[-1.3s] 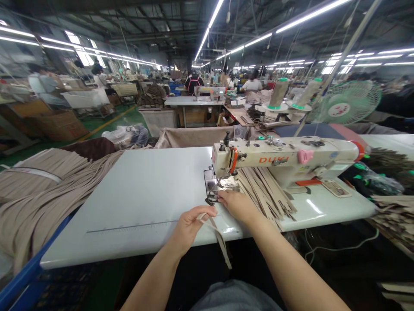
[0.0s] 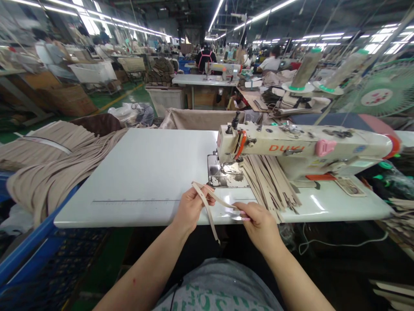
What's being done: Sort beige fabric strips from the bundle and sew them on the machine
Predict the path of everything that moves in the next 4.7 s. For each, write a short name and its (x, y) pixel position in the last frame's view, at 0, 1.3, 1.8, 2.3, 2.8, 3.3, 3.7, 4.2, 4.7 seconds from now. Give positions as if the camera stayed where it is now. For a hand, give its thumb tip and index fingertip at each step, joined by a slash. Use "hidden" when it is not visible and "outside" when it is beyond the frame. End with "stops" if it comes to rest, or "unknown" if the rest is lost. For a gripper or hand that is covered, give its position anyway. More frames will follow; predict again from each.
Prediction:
beige fabric strip: (206, 200) (207, 204) (198, 208) (202, 208) stops
pink thread snips: (245, 215) (226, 212) (229, 209) (229, 213) (228, 214) (226, 215) (230, 206) (222, 213) (288, 169)
left hand: (208, 188)/(212, 191) (213, 193)/(213, 199) (205, 192)/(207, 199) (204, 191)/(205, 200) (206, 192)/(207, 202) (213, 195)/(214, 204) (208, 192)/(209, 201) (210, 193)/(211, 202) (210, 204)/(208, 207)
right hand: (240, 213)/(232, 212) (228, 213)/(231, 223) (228, 211)/(229, 215) (225, 214)/(227, 215) (226, 216)/(229, 220) (220, 215)/(220, 215) (230, 210)/(229, 213) (225, 213)/(228, 223) (286, 175)/(283, 173)

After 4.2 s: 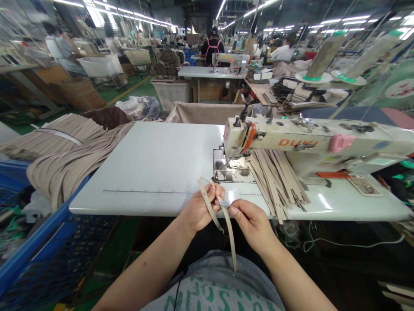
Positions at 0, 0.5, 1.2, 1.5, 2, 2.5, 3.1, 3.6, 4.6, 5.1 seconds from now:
beige fabric strip: (209, 202) (209, 203) (217, 193) (223, 191) (210, 193) (221, 175) (222, 178) (225, 179) (224, 174) (224, 173)
pink thread snips: (228, 206) (299, 165) (299, 159) stops
left hand: (216, 186)/(217, 196) (216, 197)/(214, 200) (220, 176)/(222, 187) (231, 184)/(228, 167) (208, 176)/(194, 165) (222, 165)/(219, 173) (223, 158)/(220, 147) (223, 153)/(220, 143) stops
right hand: (231, 207)/(233, 216) (297, 171)/(293, 168) (244, 235)/(231, 219) (253, 226)/(239, 216) (226, 216)/(216, 206) (239, 205)/(230, 194) (231, 194)/(227, 181) (231, 185)/(227, 175) stops

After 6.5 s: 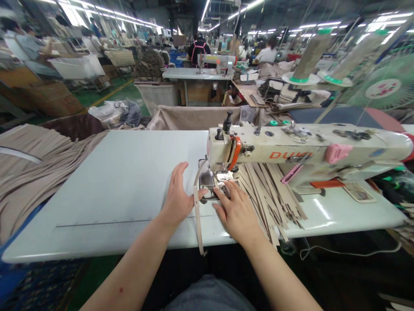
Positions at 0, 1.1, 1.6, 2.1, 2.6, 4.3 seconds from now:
beige fabric strip: (196, 195) (203, 198) (206, 200) (204, 203) (204, 208) (208, 204)
pink thread snips: (292, 173) (292, 173) (292, 173) (291, 174) (258, 200) (290, 174)
left hand: (203, 187)/(188, 163) (200, 223)/(203, 191) (201, 210)/(206, 206) (199, 210)/(199, 216) (198, 217)/(201, 221) unknown
right hand: (216, 204)/(216, 188) (217, 196)/(218, 185) (228, 204)/(222, 197) (283, 182)/(294, 179) (263, 194)/(259, 198) (270, 190)/(274, 188)

